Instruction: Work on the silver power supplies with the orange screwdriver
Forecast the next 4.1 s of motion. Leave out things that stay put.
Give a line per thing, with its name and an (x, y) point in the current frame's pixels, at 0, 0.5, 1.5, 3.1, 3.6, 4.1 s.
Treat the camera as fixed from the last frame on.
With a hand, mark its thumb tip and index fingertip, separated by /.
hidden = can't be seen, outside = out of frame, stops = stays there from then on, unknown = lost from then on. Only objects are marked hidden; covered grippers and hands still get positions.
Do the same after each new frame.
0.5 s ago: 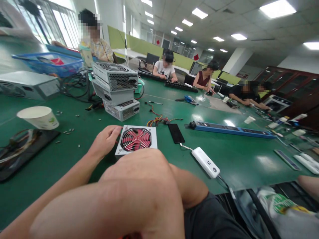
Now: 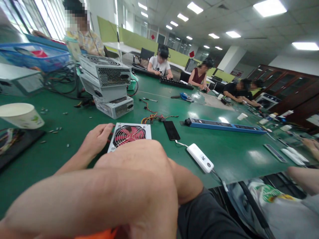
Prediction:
silver power supply with red fan: (131, 137) (131, 137) (133, 141) (131, 166) (132, 164) (88, 148)
orange and black screwdriver: hidden (140, 116) hidden hidden hidden (152, 154)
left hand: (110, 125)/(114, 128) (115, 125)/(119, 133) (121, 138)/(126, 137) (91, 170)/(110, 163) (84, 168)/(112, 162) outside/(48, 163)

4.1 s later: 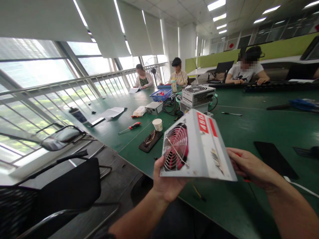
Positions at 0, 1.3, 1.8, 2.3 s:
silver power supply with red fan: (195, 150) (128, 133) stops
orange and black screwdriver: (246, 178) (241, 171) (241, 171) (239, 170)
left hand: (165, 157)/(177, 152) (121, 133)/(123, 133) (122, 129)/(125, 130) (128, 125)/(116, 121)

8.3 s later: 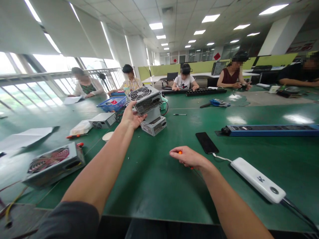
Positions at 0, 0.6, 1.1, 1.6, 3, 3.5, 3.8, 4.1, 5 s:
orange and black screwdriver: (185, 160) (183, 158) (187, 158) (193, 152) hidden hidden (187, 153) stops
silver power supply with black fan: (146, 100) (129, 70) (147, 102) (162, 134) (167, 159) stops
left hand: (137, 101)/(140, 106) (117, 85)/(126, 90) (124, 110)/(137, 114) (144, 143)/(151, 143) (154, 161)/(156, 167) (154, 135)/(159, 150) (162, 134)/(165, 144) (161, 133)/(169, 139) (154, 129)/(161, 133)
right hand: (169, 154)/(169, 157) (168, 154)/(169, 156) (172, 148)/(171, 152) (188, 134)/(182, 142) unknown

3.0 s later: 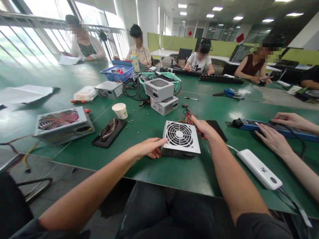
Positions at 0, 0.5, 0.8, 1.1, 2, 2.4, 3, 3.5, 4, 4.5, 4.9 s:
orange and black screwdriver: hidden hidden (202, 136) (202, 136) (200, 138) (201, 139) (203, 141) (210, 128) (210, 123) (215, 116) (201, 109)
left hand: (169, 138)/(166, 144) (168, 114)/(170, 129) (177, 114)/(177, 125) (175, 113)/(182, 121) (169, 107)/(174, 113) (173, 109)/(174, 121) (170, 108)/(172, 121) (170, 107)/(175, 120) (171, 108)/(177, 121) (171, 108)/(177, 121) (182, 125)/(183, 126)

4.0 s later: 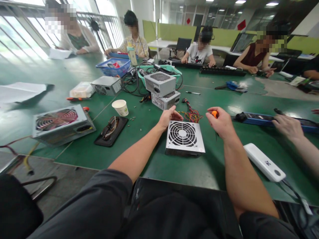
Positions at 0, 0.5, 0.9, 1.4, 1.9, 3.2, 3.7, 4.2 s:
orange and black screwdriver: (215, 118) (222, 111) (210, 105) (199, 116) (195, 115) (198, 113) (199, 120) (198, 126)
left hand: (175, 104)/(180, 117) (175, 104)/(180, 117) (187, 122)/(188, 122) (182, 132)/(189, 131) (184, 132)/(188, 132) (187, 133)/(188, 133) (187, 136)/(188, 136) (186, 138)/(187, 139)
right hand: (205, 115)/(207, 112) (221, 105)/(218, 106) (201, 113)/(204, 102) (191, 123)/(193, 113) (188, 121)/(189, 111) (189, 120)/(195, 108) (191, 130)/(194, 120) (191, 135)/(189, 129)

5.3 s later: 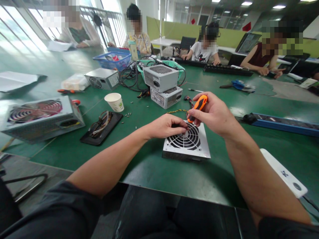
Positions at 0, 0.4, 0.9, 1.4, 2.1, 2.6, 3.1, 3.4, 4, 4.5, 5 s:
orange and black screwdriver: (197, 108) (198, 110) (197, 117) (210, 108) (209, 111) (218, 119) (214, 119) (211, 127) (214, 127) (209, 100) (195, 107)
left hand: (186, 132)/(189, 132) (186, 133)/(189, 132) (186, 136)/(186, 135) (188, 130)/(192, 129) (186, 131)/(189, 132) (183, 134)/(188, 136) (183, 130)/(188, 131) (183, 129)/(187, 130) (183, 130)/(187, 131) (178, 120)/(181, 120) (181, 120)/(179, 124)
right hand: (188, 114)/(194, 101) (188, 118)/(194, 104) (187, 128)/(188, 112) (196, 119)/(201, 102) (196, 121)/(201, 112) (205, 130)/(208, 122) (201, 130)/(204, 119) (198, 137)/(198, 131) (202, 137)/(200, 128) (198, 107)/(205, 91) (186, 113)/(190, 95)

